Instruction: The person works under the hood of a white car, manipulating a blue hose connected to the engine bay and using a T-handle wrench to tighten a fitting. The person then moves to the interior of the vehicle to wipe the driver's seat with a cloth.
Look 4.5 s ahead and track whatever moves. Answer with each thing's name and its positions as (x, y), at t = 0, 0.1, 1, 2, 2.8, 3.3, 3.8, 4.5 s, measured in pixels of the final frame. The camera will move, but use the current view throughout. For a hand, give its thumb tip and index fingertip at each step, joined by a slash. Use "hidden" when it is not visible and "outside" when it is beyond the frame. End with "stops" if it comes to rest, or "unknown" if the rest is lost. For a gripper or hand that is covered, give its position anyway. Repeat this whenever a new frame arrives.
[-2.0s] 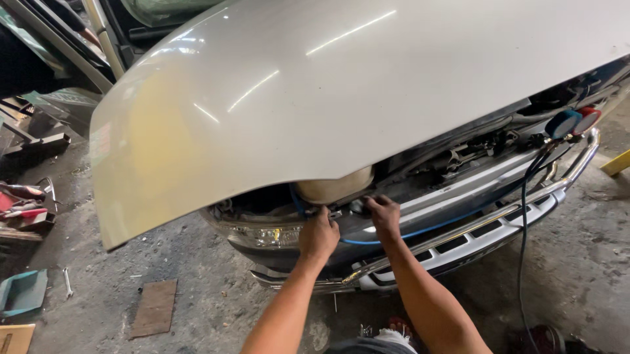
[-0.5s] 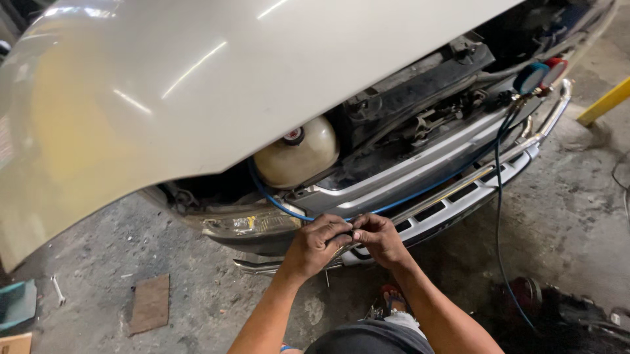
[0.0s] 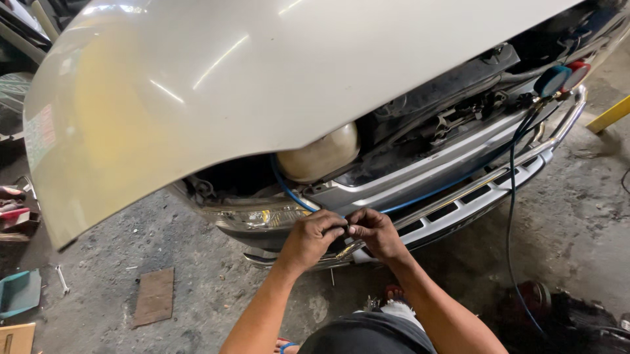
small black plastic clip: (346, 229) (344, 228) (338, 220) (342, 215) (346, 224) (344, 226) stops
left hand: (343, 232)/(344, 222) (340, 231)/(341, 221) (341, 223)/(336, 214) (344, 222)/(334, 210) (351, 227)/(344, 213) (347, 234)/(339, 216) (347, 238)/(344, 215) (349, 233)/(344, 226)

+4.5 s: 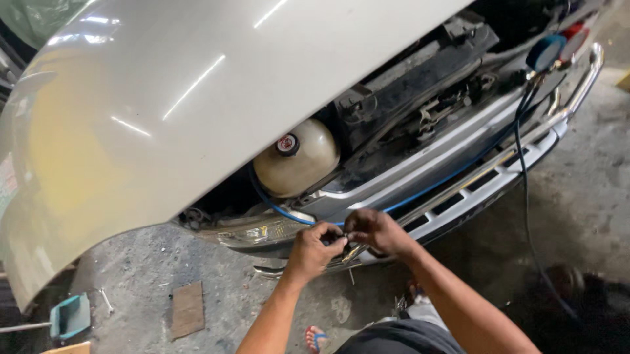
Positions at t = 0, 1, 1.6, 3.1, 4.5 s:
small black plastic clip: (343, 237) (319, 198) (321, 195) hidden hidden
left hand: (344, 240)/(339, 234) (323, 199)/(315, 197) (315, 198)/(307, 194) (327, 203)/(316, 182) (338, 201)/(328, 187)
right hand: (348, 239)/(347, 230) (332, 220)/(319, 200) (330, 203)/(324, 190) (349, 182)/(346, 180) (336, 166)/(345, 162)

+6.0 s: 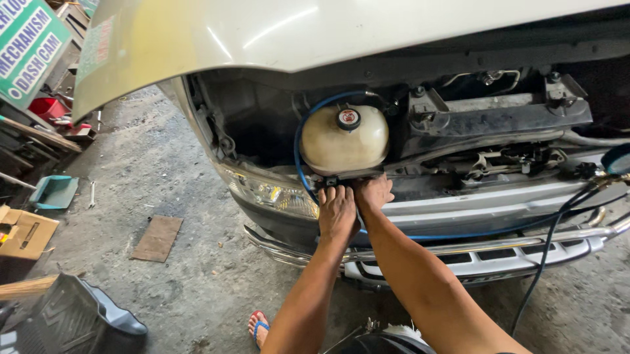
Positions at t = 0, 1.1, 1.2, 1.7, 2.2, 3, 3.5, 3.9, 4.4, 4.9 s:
left hand: (350, 206)/(347, 192) (351, 200)/(348, 183) (350, 203)/(347, 184) (351, 207)/(347, 185) (349, 207)/(346, 186) (342, 205)/(341, 192) (339, 187)/(337, 181) (328, 196)/(329, 175) (328, 194)/(323, 177) (319, 193)/(323, 174)
right hand: (356, 171)/(367, 167) (360, 171)/(368, 173) (359, 175)/(366, 178) (361, 178)/(365, 181) (357, 175)/(366, 179) (360, 194)/(362, 187) (344, 193)/(346, 181) (340, 196)/(342, 179) (337, 197)/(339, 181) (339, 198)/(336, 179)

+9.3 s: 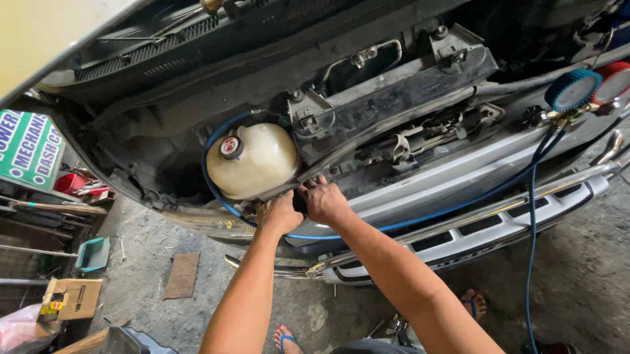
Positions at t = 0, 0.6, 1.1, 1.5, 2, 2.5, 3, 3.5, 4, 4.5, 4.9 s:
left hand: (299, 215)/(290, 184) (298, 214)/(291, 190) (300, 213)/(291, 194) (305, 214)/(295, 195) (278, 240)/(265, 223) (294, 216)/(261, 200) (291, 212)/(267, 201) (293, 209)/(268, 198) (293, 207)/(269, 196) (287, 202)/(265, 192) (286, 194)/(265, 184)
right hand: (307, 205)/(297, 187) (309, 204)/(300, 189) (308, 201)/(306, 191) (310, 200)/(309, 191) (333, 198)/(325, 187) (344, 251)/(339, 244) (273, 90)/(267, 81) (208, 16)/(204, 8) (203, 17)/(200, 8) (178, 84)/(173, 73) (276, 194)/(275, 186)

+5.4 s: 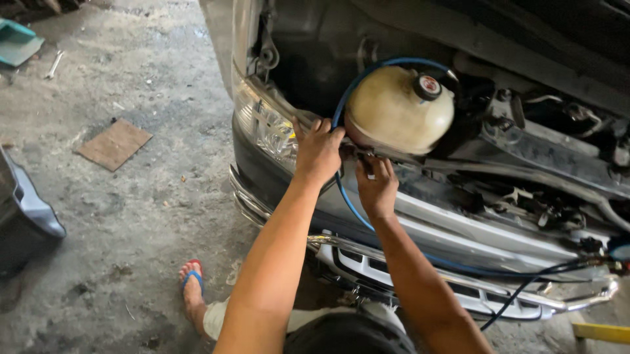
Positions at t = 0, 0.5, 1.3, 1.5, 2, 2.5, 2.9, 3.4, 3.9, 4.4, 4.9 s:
small dark fastener: (369, 168) (358, 168) (364, 162) (363, 164) (356, 162) (349, 160) (343, 157) (341, 156) (337, 156) (326, 156) (322, 153)
left hand: (334, 145)/(341, 135) (343, 151)/(338, 141) (334, 156)/(337, 143) (346, 162)/(332, 142) (351, 165)/(336, 139) (340, 167)/(338, 142) (334, 164)/(338, 138) (334, 167)/(335, 141) (333, 165)/(335, 142) (314, 159)/(329, 141) (315, 159)/(327, 140)
right hand: (359, 163)/(366, 158) (353, 162)/(358, 167) (355, 160)/(363, 166) (348, 165)/(356, 176) outside outside (343, 168)/(345, 163) (342, 164)/(343, 158) (338, 161)/(345, 161) (331, 157)/(325, 164) (330, 152)/(323, 158)

